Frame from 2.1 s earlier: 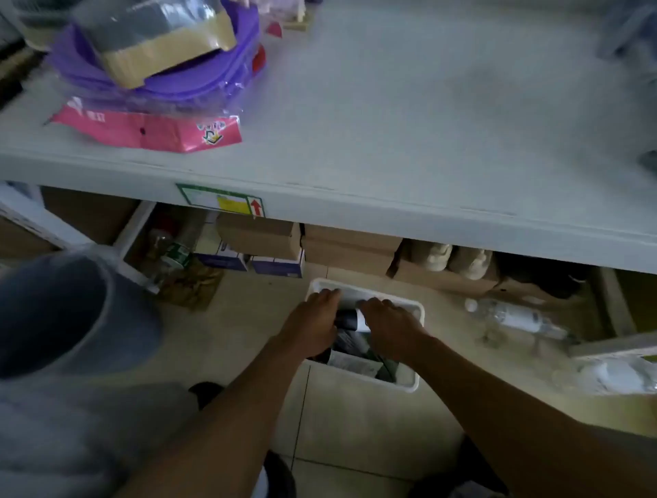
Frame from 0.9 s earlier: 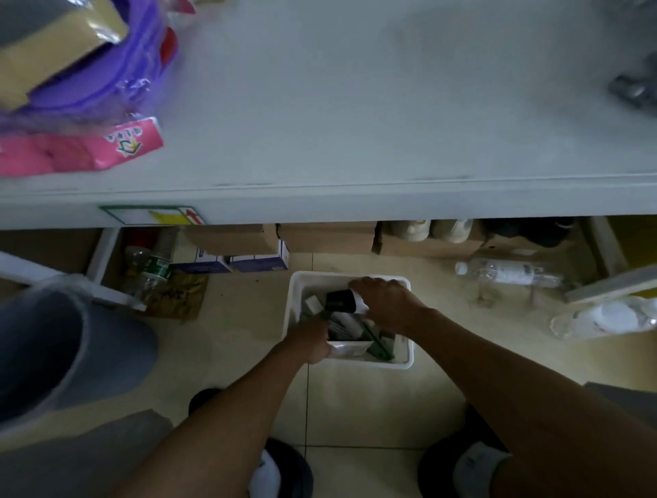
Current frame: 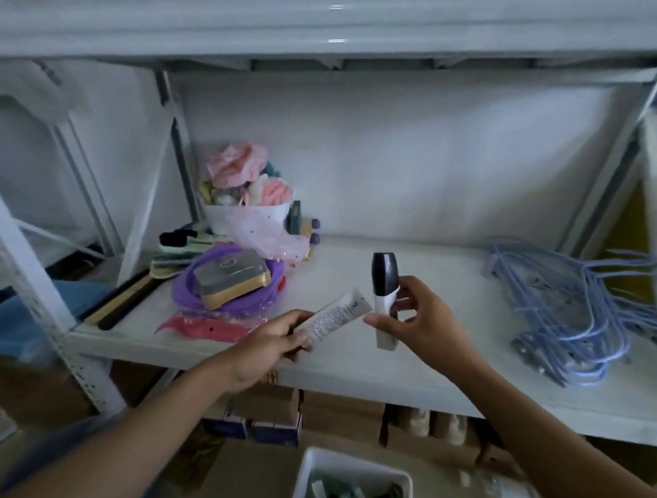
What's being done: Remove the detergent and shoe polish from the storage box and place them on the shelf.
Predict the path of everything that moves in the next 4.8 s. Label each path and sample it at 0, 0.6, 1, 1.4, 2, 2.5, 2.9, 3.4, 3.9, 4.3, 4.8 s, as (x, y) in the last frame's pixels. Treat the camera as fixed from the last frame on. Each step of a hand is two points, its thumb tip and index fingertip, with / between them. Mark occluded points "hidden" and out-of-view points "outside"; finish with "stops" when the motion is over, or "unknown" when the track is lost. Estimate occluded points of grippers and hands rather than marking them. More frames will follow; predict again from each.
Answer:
black and yellow shoe polish tube: (333, 317) (326, 258) (330, 263) (332, 265) (337, 260) stops
white bottle with black cap: (386, 298) (368, 270) (371, 269) (371, 267) (377, 263) stops
left hand: (309, 335)/(324, 322) (329, 264)/(325, 255) (336, 271)/(327, 261) (351, 276)/(334, 263) (347, 287)/(336, 274) (352, 288)/(340, 270) (357, 297)/(329, 264) (351, 414)/(368, 394) (333, 478)/(339, 450) outside outside
right hand: (365, 319)/(384, 290) (361, 282)/(369, 268) (355, 283)/(367, 266) (355, 285)/(363, 270) (377, 282)/(377, 268) (382, 280)/(384, 262) (386, 296)/(398, 271) (363, 430)/(352, 420) (366, 478)/(356, 451) outside/(377, 495) outside/(365, 497)

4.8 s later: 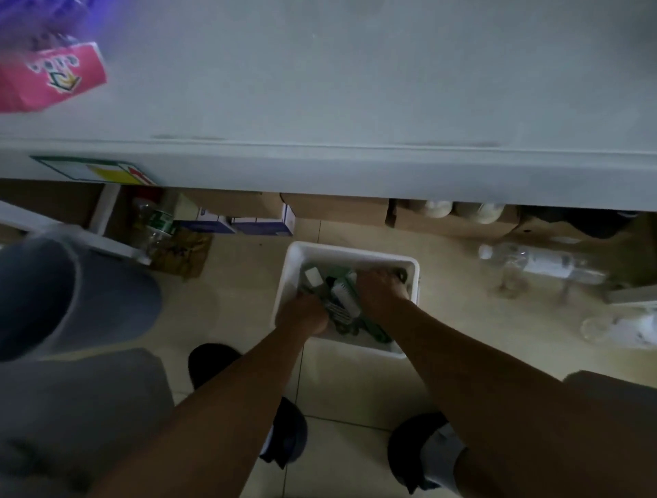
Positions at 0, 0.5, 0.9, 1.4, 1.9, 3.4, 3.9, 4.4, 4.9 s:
white bottle with black cap: hidden hidden (363, 305) (342, 333) (339, 319) outside outside outside outside
left hand: (319, 299)/(319, 298) (320, 305)/(320, 308) (319, 318)/(316, 324) (282, 323)/(279, 310) (293, 335)/(291, 320) outside outside outside outside
right hand: (367, 295)/(364, 281) (374, 299)/(369, 284) (363, 293)/(362, 273) (346, 309)/(350, 288) (345, 309)/(343, 279) outside outside outside outside

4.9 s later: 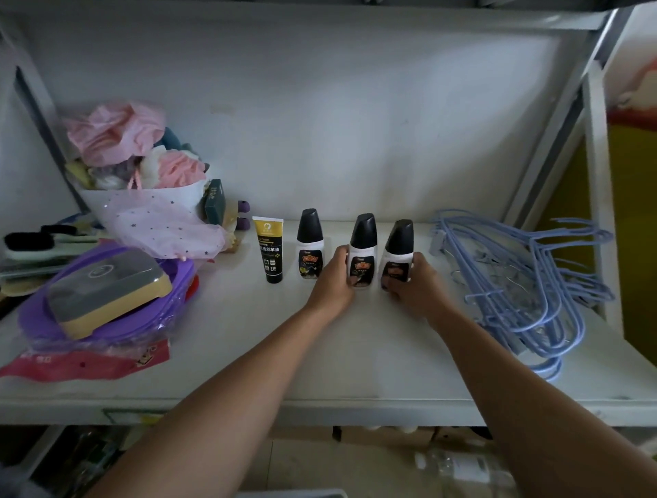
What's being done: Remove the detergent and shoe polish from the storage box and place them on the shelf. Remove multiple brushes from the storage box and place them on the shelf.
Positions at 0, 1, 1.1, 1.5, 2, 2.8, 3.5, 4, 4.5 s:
gray-green brush: hidden hidden hidden hidden hidden hidden outside outside (237, 357)
green brush with white bristles: hidden hidden hidden hidden hidden hidden outside outside (256, 335)
left hand: (354, 277)/(357, 256) (354, 282)/(350, 264) (351, 291)/(338, 265) (310, 371)/(305, 337) outside outside outside outside (231, 345)/(245, 342)
right hand: (385, 280)/(398, 267) (384, 275)/(402, 250) (388, 283)/(412, 253) (338, 348)/(333, 316) outside outside outside outside (245, 357)/(255, 354)

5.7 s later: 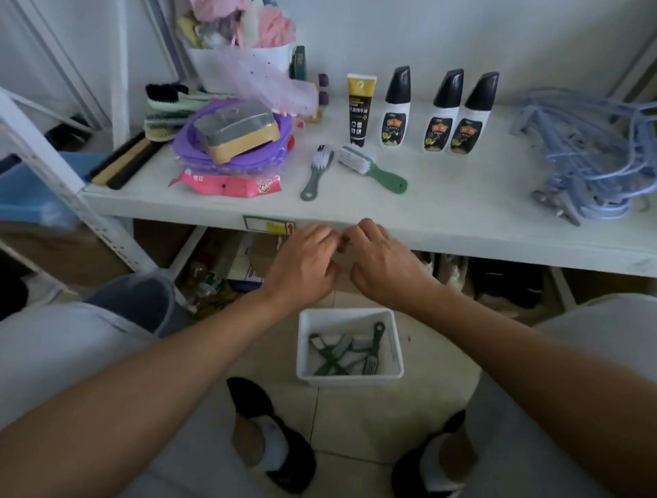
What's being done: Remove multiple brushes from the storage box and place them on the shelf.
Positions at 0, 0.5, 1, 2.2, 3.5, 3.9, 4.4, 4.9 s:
dark green brush with white bristles: hidden hidden hidden (321, 330) (358, 197) stops
green brush with white bristles: hidden hidden hidden (357, 333) (396, 170) stops
olive green brush: hidden hidden hidden (366, 339) (429, 160) stops
long green brush: (333, 356) (333, 356) (333, 356) (333, 356) (333, 356) (333, 356) (333, 356) (340, 342)
left hand: (329, 260)/(337, 251) (328, 338)/(329, 325) (352, 362)/(344, 364) (326, 314)/(322, 308) (351, 199)/(325, 152) (346, 252)/(347, 216) (334, 336)/(330, 298) (333, 356)/(330, 343)
right hand: (361, 266)/(350, 242) (372, 330)/(360, 316) (367, 357)/(362, 347) (379, 329)/(385, 324) (434, 187)/(431, 146) (399, 249)/(379, 212) (378, 320)/(372, 304) (367, 348)/(367, 342)

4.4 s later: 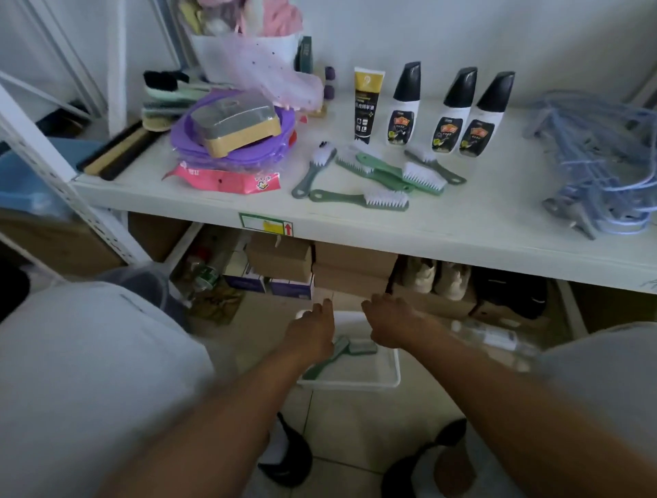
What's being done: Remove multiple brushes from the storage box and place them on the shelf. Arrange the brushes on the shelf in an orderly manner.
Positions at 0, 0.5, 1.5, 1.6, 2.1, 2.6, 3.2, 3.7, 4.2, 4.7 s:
long green brush: (327, 356) (335, 345) (340, 330) (334, 319) (376, 263) (493, 221) (485, 194) stops
green brush with pale bristles: (357, 348) (354, 341) (354, 341) (350, 330) (432, 205) (501, 172) (496, 179) stops
left hand: (329, 340)/(326, 301) (328, 359)/(326, 345) (325, 340)/(323, 329) (318, 329)/(320, 322) (380, 274)/(378, 281) (487, 208)/(492, 210) (405, 252)/(409, 239) (340, 176)/(355, 162) (355, 130)/(355, 112) (319, 154)/(319, 142)
right hand: (376, 326)/(370, 309) (363, 352)/(363, 345) (357, 338)/(361, 320) (355, 327)/(363, 307) (443, 209)/(449, 195) (504, 182)/(518, 176) (486, 197)/(486, 177) (446, 169)/(449, 132) (397, 140)/(400, 118) (351, 181)/(368, 138)

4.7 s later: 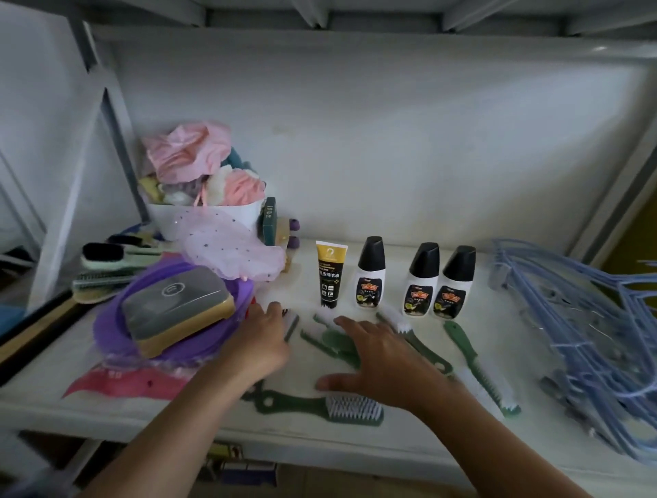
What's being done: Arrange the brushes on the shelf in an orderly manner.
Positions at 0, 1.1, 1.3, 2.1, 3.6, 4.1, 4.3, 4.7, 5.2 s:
gray-green brush: (279, 344) (327, 337) (335, 336) (303, 332) (299, 333) (298, 341) (295, 353) (295, 355) (304, 356)
green brush with white bristles: (326, 346) (361, 361) (381, 359) (433, 350) hidden (459, 368) stops
dark green brush with white bristles: (319, 406) (415, 427) (443, 429) (496, 418) (474, 409) stops
green brush with white bristles: (341, 342) (370, 386) (386, 384) (429, 372) (385, 341) (369, 382) (355, 366) (329, 362) (325, 359)
green brush with pale bristles: (480, 367) (480, 367) (480, 367) (485, 329) hidden (507, 365) stops
left hand: (279, 337)/(280, 320) (340, 377)/(341, 361) (348, 377)/(344, 369) (306, 367)/(310, 354) (302, 373)/(308, 349) (303, 381)/(307, 352) (305, 361)/(290, 326) (303, 344)/(297, 313) (312, 349)/(305, 315)
right hand: (317, 386)/(335, 317) (367, 413)/(379, 331) (393, 415)/(399, 327) (451, 388)/(452, 333) (420, 334)/(412, 331) (376, 387)/(367, 349) (356, 375)/(352, 324) (329, 350)/(326, 317) (322, 347)/(327, 302)

